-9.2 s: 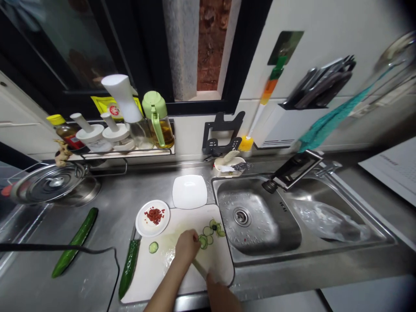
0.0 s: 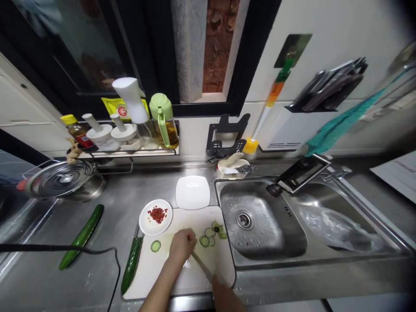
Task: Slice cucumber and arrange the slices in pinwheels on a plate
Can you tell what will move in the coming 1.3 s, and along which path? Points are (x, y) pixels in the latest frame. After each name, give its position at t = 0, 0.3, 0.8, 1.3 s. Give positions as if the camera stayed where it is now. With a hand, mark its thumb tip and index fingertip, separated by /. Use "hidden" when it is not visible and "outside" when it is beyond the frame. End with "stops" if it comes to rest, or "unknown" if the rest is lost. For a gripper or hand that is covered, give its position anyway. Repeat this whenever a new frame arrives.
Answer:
left hand: (191, 241)/(193, 243) (199, 243)/(201, 241) stops

